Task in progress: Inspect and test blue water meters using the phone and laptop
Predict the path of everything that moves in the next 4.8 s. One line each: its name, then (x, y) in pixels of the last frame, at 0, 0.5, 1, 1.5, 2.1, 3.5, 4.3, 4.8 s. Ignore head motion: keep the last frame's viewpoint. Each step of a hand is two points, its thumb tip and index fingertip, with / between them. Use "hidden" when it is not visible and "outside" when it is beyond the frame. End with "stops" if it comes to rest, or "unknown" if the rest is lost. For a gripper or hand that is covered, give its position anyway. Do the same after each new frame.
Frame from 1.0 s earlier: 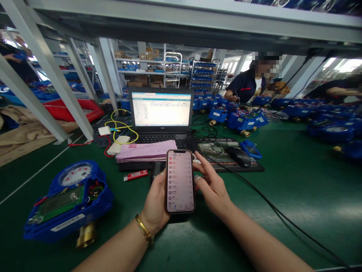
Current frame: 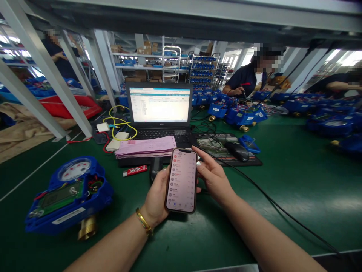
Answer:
smartphone: (182, 181) (187, 169) (183, 167) (178, 163) (184, 166) (189, 169) stops
left hand: (169, 166)/(187, 163) (187, 201)/(186, 166) (185, 198)/(181, 163) (181, 195)/(175, 158) (194, 200)/(185, 165) stops
right hand: (195, 164)/(192, 149) (203, 157)/(201, 145) (198, 165)/(197, 145) (188, 185)/(192, 145) (197, 167)/(196, 143) (203, 159)/(202, 142) (204, 159)/(203, 143) (206, 158)/(202, 143)

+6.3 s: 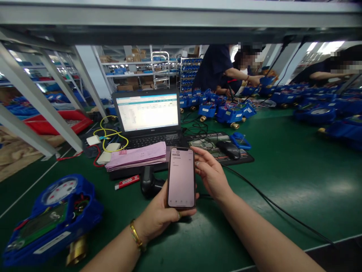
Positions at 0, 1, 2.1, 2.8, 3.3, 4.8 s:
smartphone: (182, 178) (180, 180) (182, 181) (184, 183) (183, 182) (79, 153)
left hand: (182, 223)/(181, 175) (185, 216)/(181, 177) (185, 221)/(181, 178) (185, 223)/(183, 178) (183, 224)/(182, 178) (63, 149)/(66, 156)
right hand: (195, 165)/(191, 150) (194, 164)/(191, 150) (196, 161)/(193, 153) (198, 159)/(196, 154) (201, 156)/(197, 153) (195, 154)/(193, 158)

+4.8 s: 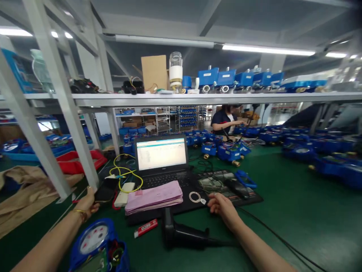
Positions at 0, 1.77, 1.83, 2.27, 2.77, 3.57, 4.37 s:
smartphone: (106, 190) (104, 197) stops
open blue water meter: (99, 251) hidden (96, 252) (102, 238) (101, 240) (104, 235) (103, 235)
right hand: (213, 193)/(210, 197) (231, 187)/(230, 178) stops

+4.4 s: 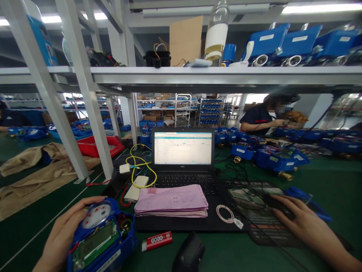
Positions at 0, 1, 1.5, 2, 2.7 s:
black barcode scanner: (189, 254) (189, 254) (189, 254) (177, 264) outside
black computer mouse: (278, 206) (278, 206) (282, 207) (297, 225) (297, 225)
right hand: (275, 207)/(270, 195) (276, 208)/(271, 196) (270, 204)/(266, 195) outside/(190, 268) unknown

